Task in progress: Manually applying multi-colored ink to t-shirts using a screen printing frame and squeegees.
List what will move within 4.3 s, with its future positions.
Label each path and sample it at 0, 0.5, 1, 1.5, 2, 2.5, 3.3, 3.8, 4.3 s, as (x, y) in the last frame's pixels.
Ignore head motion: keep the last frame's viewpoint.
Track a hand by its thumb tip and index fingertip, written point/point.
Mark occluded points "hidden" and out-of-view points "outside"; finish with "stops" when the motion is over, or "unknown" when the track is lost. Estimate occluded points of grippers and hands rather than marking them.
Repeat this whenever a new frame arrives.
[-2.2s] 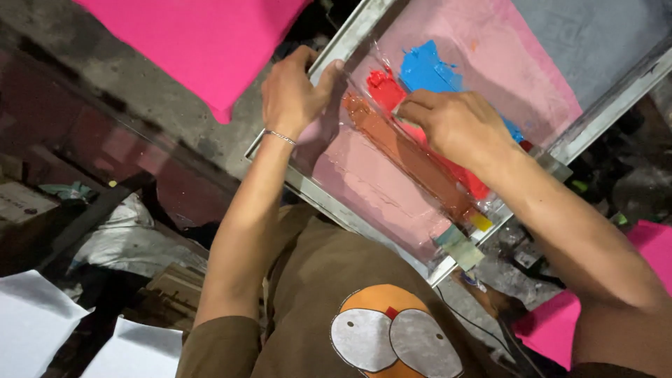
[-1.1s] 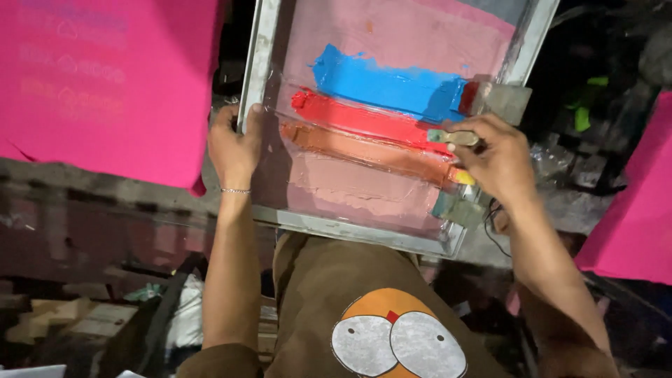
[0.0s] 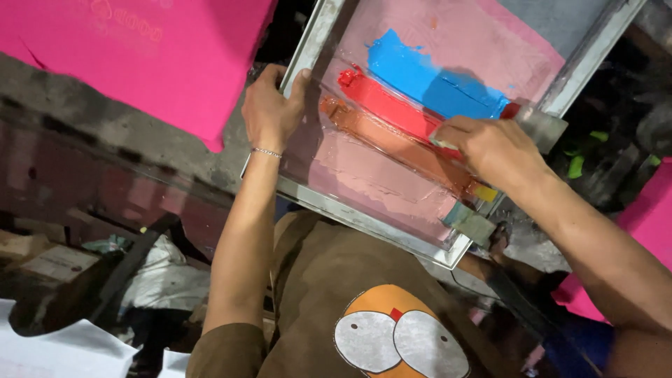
aluminium screen printing frame: (446, 68) (456, 65) (456, 56) (459, 53) (455, 44) (453, 51) (460, 53) (448, 66) (487, 95)
narrow wooden squeegee with pale green blade: (441, 138) (512, 164) (506, 167) stops
wide grey squeegee with red blade: (537, 126) (537, 126) (537, 122) (442, 67) (408, 62) (424, 84) (485, 118) (547, 105) (580, 146)
left hand: (306, 70)/(290, 80) (310, 65)/(297, 72) (305, 67)/(294, 75) (304, 72)/(290, 75) (306, 74)/(292, 77) (308, 65)/(286, 76) (300, 61)/(287, 69) (296, 59)/(288, 73) (330, 99)/(320, 99)
right hand: (479, 147)/(440, 140) (502, 166)/(521, 156) (550, 130)/(583, 129) (451, 74)/(448, 58) (422, 61)/(412, 60) (463, 69)/(433, 82) (507, 133)/(494, 119) (556, 101)/(561, 99) (581, 140)/(586, 136)

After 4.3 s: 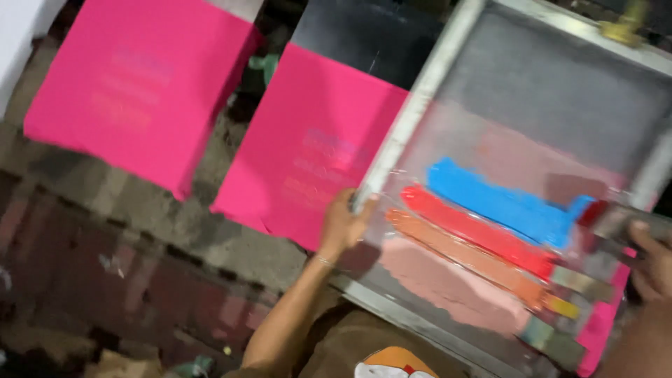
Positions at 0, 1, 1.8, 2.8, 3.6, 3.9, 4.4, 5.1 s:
aluminium screen printing frame: (509, 184) (484, 144) (472, 137) (479, 142) (486, 143) (480, 135) (473, 127) (458, 143)
narrow wooden squeegee with pale green blade: (581, 285) (581, 285) (581, 285) (581, 285) (581, 285) (581, 285) (569, 220) (420, 175)
wide grey squeegee with red blade: (620, 223) (581, 169) (442, 175) (460, 172) (539, 182) (586, 181) (577, 185) (577, 185)
left hand: (374, 197)/(364, 197) (357, 157)/(339, 167) (350, 166)/(340, 168) (345, 161)/(336, 168) (340, 154)/(329, 160) (337, 151)/(329, 157) (339, 149)/(331, 155) (341, 159)/(331, 165)
right hand: (618, 217)/(622, 213) (586, 164)/(593, 163) (448, 183)/(442, 169) (484, 158)/(475, 168) (567, 179)/(543, 178) (586, 180)/(605, 178) (578, 222)/(617, 222) (435, 180)/(417, 172)

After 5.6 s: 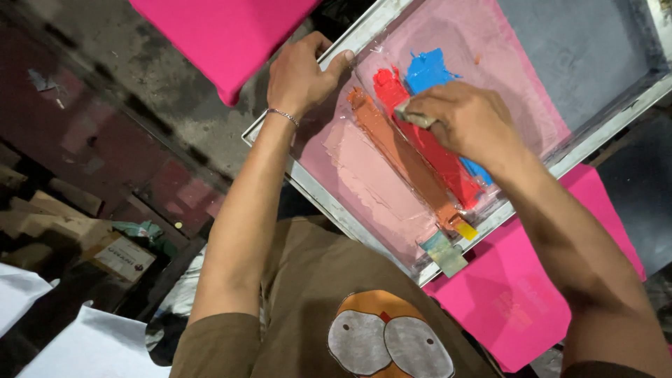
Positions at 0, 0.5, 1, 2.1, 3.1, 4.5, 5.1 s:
aluminium screen printing frame: (472, 92) (477, 91) (484, 91) (482, 92) (500, 100) (505, 100) (492, 87)
narrow wooden squeegee with pale green blade: (414, 114) (412, 120) (441, 150) (405, 114) (511, 210) (509, 217) (509, 217)
small yellow squeegee: (465, 230) (465, 230) (465, 230) (465, 230) (465, 230) (456, 187) (410, 132)
left hand: (350, 52)/(330, 53) (348, 51)/(327, 53) (349, 47)/(329, 52) (349, 49)/(328, 52) (364, 35)/(345, 37) (364, 46)/(344, 42) (367, 48)/(347, 40)
right hand: (431, 114)/(408, 111) (444, 120)/(416, 120) (479, 153)/(445, 149) (441, 118)/(415, 117) (506, 212)/(527, 201) (463, 190)/(467, 184) (409, 129)/(411, 128)

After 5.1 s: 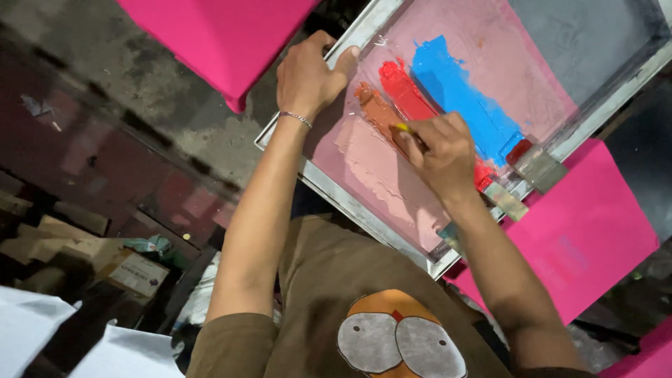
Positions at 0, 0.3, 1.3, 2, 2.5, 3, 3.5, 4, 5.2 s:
aluminium screen printing frame: (483, 79) (473, 74) (463, 77) (472, 81) (468, 79) (469, 80) (468, 78) (487, 79) (506, 89)
small yellow squeegee: (404, 129) (391, 123) (403, 154) (447, 191) (381, 130) (427, 182) (397, 144) (472, 189) (499, 207)
wooden squeegee with teal blade: (449, 235) (449, 235) (449, 235) (449, 235) (449, 235) (449, 235) (449, 235) (449, 235) (397, 176)
left hand: (354, 50)/(333, 43) (351, 48)/(330, 41) (333, 49)/(314, 51) (335, 47)/(316, 51) (335, 48)/(316, 47) (335, 47)/(316, 50) (336, 48)/(316, 51) (339, 37)/(318, 37) (370, 52)/(353, 52)
right hand: (403, 128)/(405, 127) (392, 119)/(396, 123) (416, 148)/(409, 149) (458, 184)/(447, 188) (391, 129)/(390, 135) (437, 175)/(432, 178) (410, 137)/(408, 144) (476, 193)/(472, 185) (423, 181)/(407, 166)

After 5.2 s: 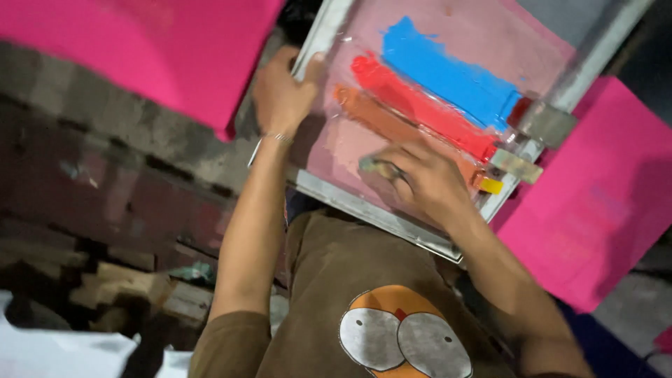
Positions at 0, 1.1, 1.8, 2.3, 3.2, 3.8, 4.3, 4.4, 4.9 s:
aluminium screen printing frame: (462, 58) (464, 33) (463, 31) (479, 54) (512, 30) (484, 46) (413, 52) (404, 50) (400, 54)
wooden squeegee with teal blade: (380, 168) (424, 154) (452, 182) (467, 199) (457, 201) (460, 219) (324, 137) (334, 142) (328, 132)
left hand: (317, 57)/(304, 60) (329, 31)/(307, 47) (310, 24)/(293, 42) (326, 29)/(306, 46) (339, 41)/(308, 41) (308, 59)/(292, 62) (271, 47)/(255, 54) (272, 47)/(256, 51) (277, 46)/(260, 56)
right hand: (398, 170)/(377, 159) (448, 156)/(419, 159) (460, 185)/(473, 178) (482, 197)/(480, 194) (486, 205)/(500, 202) (489, 227)/(502, 221) (325, 144)/(308, 150) (334, 151)/(316, 154) (332, 132)/(307, 143)

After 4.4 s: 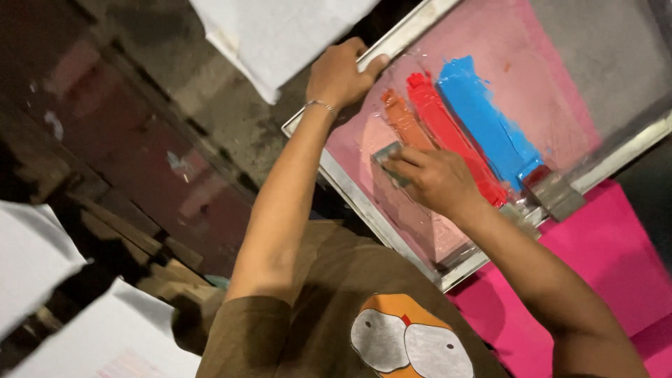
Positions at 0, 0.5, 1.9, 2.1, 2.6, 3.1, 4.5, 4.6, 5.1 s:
aluminium screen printing frame: (502, 105) (495, 107) (551, 122) (554, 116) (560, 104) (551, 114) (542, 116) (536, 112) (519, 106)
narrow wooden squeegee with pale green blade: (520, 223) (520, 223) (520, 223) (520, 223) (549, 232) (551, 232) (568, 231) (568, 231) hidden
small yellow squeegee: (505, 241) (505, 241) (505, 241) (505, 241) (505, 241) (505, 241) (466, 165) (441, 137) (415, 124)
wooden squeegee with teal blade: (391, 162) (387, 151) (482, 266) (485, 272) (480, 270) stops
left hand: (388, 57)/(367, 55) (389, 58)/(367, 61) (418, 57)/(395, 62) (423, 54)/(401, 59) (427, 47)/(405, 55) (420, 52)/(399, 57) (413, 62)/(390, 65) (413, 61)/(388, 65) (405, 63)/(382, 64)
right hand: (402, 167)/(387, 163) (406, 150)/(380, 151) (499, 272)/(520, 272) (512, 278)/(539, 284) (571, 242)/(604, 250) (558, 223)/(573, 229) (487, 163)/(487, 151) (462, 135)/(455, 127) (435, 129)/(430, 129)

